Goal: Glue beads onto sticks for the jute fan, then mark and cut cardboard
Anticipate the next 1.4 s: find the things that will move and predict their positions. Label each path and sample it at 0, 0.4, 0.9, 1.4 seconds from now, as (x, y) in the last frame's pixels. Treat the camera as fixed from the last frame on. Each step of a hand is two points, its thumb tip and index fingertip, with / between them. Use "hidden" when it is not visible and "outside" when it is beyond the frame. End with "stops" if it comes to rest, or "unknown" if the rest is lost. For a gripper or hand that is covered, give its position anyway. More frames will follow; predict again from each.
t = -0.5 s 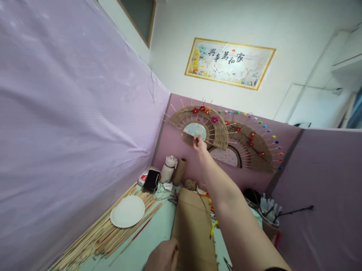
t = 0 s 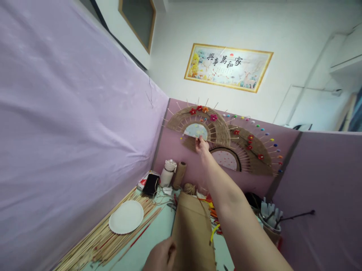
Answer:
left hand: (175, 236)/(180, 241) (194, 122)/(198, 113) (193, 120)/(198, 111) (195, 123)/(200, 119)

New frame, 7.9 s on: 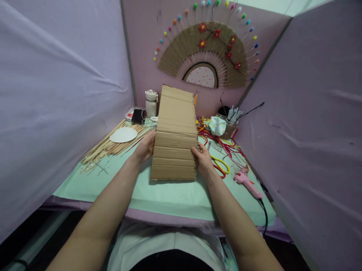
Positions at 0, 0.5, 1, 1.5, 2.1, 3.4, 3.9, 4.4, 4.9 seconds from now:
long brown cardboard sheet: (175, 133) (176, 127) (164, 116) (161, 118) (166, 109) (165, 118) stops
red and yellow scissors: (218, 165) (218, 165) (212, 162) (206, 167) (191, 170) (183, 177) (184, 180) (186, 181) (188, 181)
left hand: (157, 132)/(165, 128) (164, 140)/(164, 128) (154, 132)/(150, 119) (151, 130)/(148, 119) (154, 115)/(153, 107) (151, 121)/(150, 112) (152, 122)/(152, 112) (153, 123)/(154, 113) (154, 124)/(155, 114)
right hand: (191, 148)/(192, 141) (201, 142)/(196, 138) (218, 171)/(218, 169) (207, 173)/(206, 171) (189, 169)/(186, 171) (171, 185)/(172, 173) (171, 179)/(175, 179) (175, 179)/(177, 185) (176, 177)/(178, 185)

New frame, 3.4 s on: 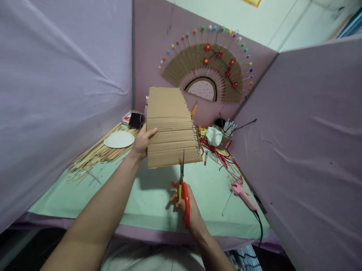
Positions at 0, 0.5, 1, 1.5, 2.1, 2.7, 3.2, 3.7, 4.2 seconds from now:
long brown cardboard sheet: (171, 126) (172, 127) (173, 128) (173, 128) (177, 126) (177, 131) (184, 128) (184, 134) (189, 138)
red and yellow scissors: (183, 188) (184, 191) (185, 193) (186, 192) (189, 190) (189, 192) (195, 193) (199, 191) (200, 190)
left hand: (158, 129)/(156, 119) (159, 130)/(157, 119) (160, 131)/(159, 120) (161, 132)/(160, 122) (165, 135)/(165, 124) (166, 137)/(167, 126) (172, 141)/(172, 128) (173, 143)/(173, 131) (176, 146)/(177, 136)
right hand: (178, 199)/(175, 185) (177, 192)/(179, 191) (180, 192)/(180, 198) (182, 190)/(182, 198) (183, 187)/(182, 193) (185, 187)/(183, 197) (187, 186)/(189, 200) (193, 190)/(197, 202) (193, 189)/(197, 200)

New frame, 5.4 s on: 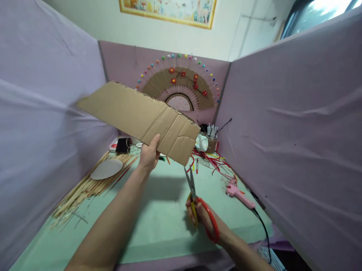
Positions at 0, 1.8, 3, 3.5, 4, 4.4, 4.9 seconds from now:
long brown cardboard sheet: (141, 119) hidden (135, 153) (132, 154) (130, 156) (137, 156) (143, 152)
red and yellow scissors: (196, 203) (186, 180) (185, 180) stops
right hand: (198, 200)/(188, 206) (183, 172)/(179, 183) (186, 171)/(178, 184) (186, 173)/(177, 188) (187, 171)/(178, 186) stops

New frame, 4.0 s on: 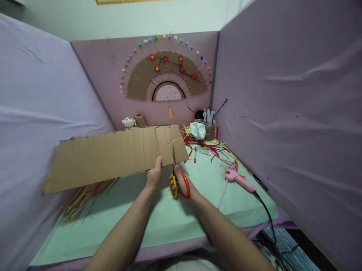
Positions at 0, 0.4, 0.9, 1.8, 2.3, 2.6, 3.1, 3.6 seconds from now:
long brown cardboard sheet: (118, 156) (124, 155) (130, 149) (121, 152) (126, 156) (137, 156) (101, 141) (68, 117)
red and yellow scissors: (177, 174) (178, 174) (176, 175) (178, 175) (180, 176) (180, 176) (175, 174) (191, 166)
left hand: (160, 157)/(162, 158) (161, 157)/(163, 161) (160, 156)/(159, 154) (161, 157)/(160, 154) (163, 160)/(164, 169) (161, 160)/(163, 164) (151, 147)/(149, 144) (137, 152)/(135, 149)
right hand: (176, 163)/(171, 178) (176, 164)/(171, 178) (178, 162)/(169, 179) (177, 168)/(170, 177) (174, 166)/(174, 179) (176, 166)/(176, 179) (173, 171)/(171, 181) (181, 162)/(181, 168)

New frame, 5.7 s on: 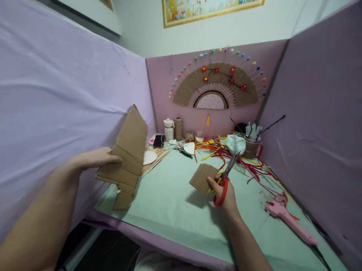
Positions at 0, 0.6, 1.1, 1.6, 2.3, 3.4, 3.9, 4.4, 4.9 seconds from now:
long brown cardboard sheet: (127, 157) (180, 188) (180, 196) stops
red and yellow scissors: (224, 179) (235, 178) (228, 174) (215, 162) (214, 160) (189, 171) stops
small square cardboard piece: (203, 178) (214, 173) (208, 168) (188, 156) (190, 169) (169, 147) (171, 148) stops
left hand: (122, 154)/(120, 153) (169, 186)/(173, 183) (176, 175)/(172, 168) (184, 155)/(184, 157) (186, 167)/(185, 167) (176, 151)/(173, 150) (178, 153)/(175, 152) stops
right hand: (209, 176)/(216, 178) (222, 171)/(227, 175) (215, 167)/(220, 170) (204, 154)/(206, 159) (199, 159)/(206, 161) (182, 173)/(188, 179) (182, 173)/(187, 180) (183, 171)/(186, 179) (184, 169)/(186, 179)

